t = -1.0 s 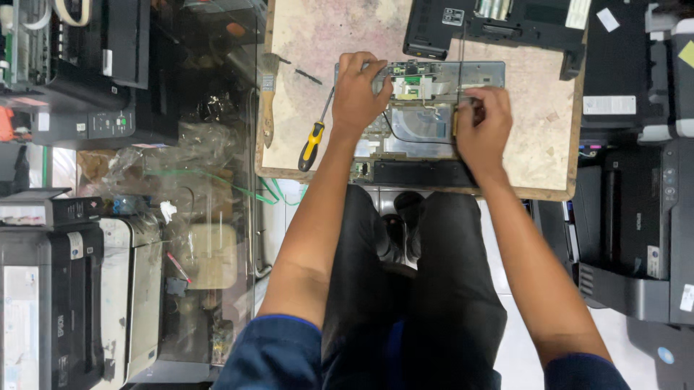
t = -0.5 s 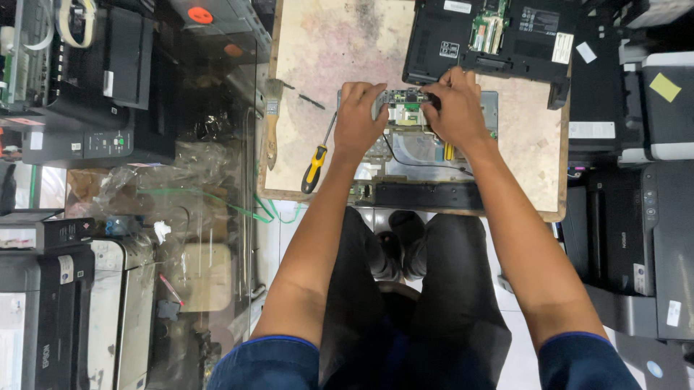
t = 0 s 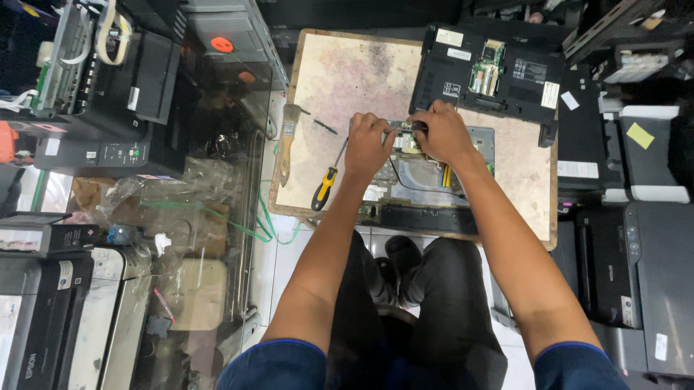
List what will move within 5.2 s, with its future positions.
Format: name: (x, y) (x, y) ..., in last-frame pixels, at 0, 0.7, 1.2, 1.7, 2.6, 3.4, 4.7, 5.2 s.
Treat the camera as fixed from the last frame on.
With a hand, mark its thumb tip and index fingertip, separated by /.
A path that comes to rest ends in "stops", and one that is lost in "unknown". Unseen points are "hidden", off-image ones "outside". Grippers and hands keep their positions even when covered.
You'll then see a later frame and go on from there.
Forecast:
small narrow circuit board with metal bracket: (404, 126) (435, 115) (425, 127) (417, 128) (416, 127) (418, 129) stops
thin screwdriver with yellow striped handle: (446, 174) (446, 174) (446, 174) (446, 174) (446, 174) (446, 174) (426, 161) (424, 174)
left hand: (394, 133)/(388, 132) (395, 132)/(393, 119) (399, 134)/(399, 126) (397, 133)/(397, 123) (392, 130)/(392, 124) (400, 136)/(401, 128) stops
right hand: (418, 133)/(414, 123) (434, 108)/(439, 97) (429, 124)/(435, 120) (432, 138)/(425, 123) (428, 138)/(429, 128) (429, 135)/(433, 125) (453, 124)/(450, 123) (441, 142)/(440, 126)

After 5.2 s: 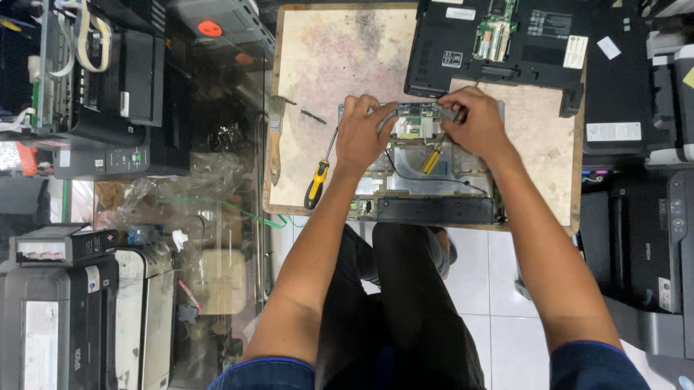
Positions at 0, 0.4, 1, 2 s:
left hand: (396, 120)/(395, 108) (394, 121)/(394, 108) (414, 146)/(423, 124) (406, 144)/(422, 123)
right hand: (442, 122)/(439, 104) (445, 117)/(441, 102) (455, 106)/(451, 102) (444, 118)/(448, 104)

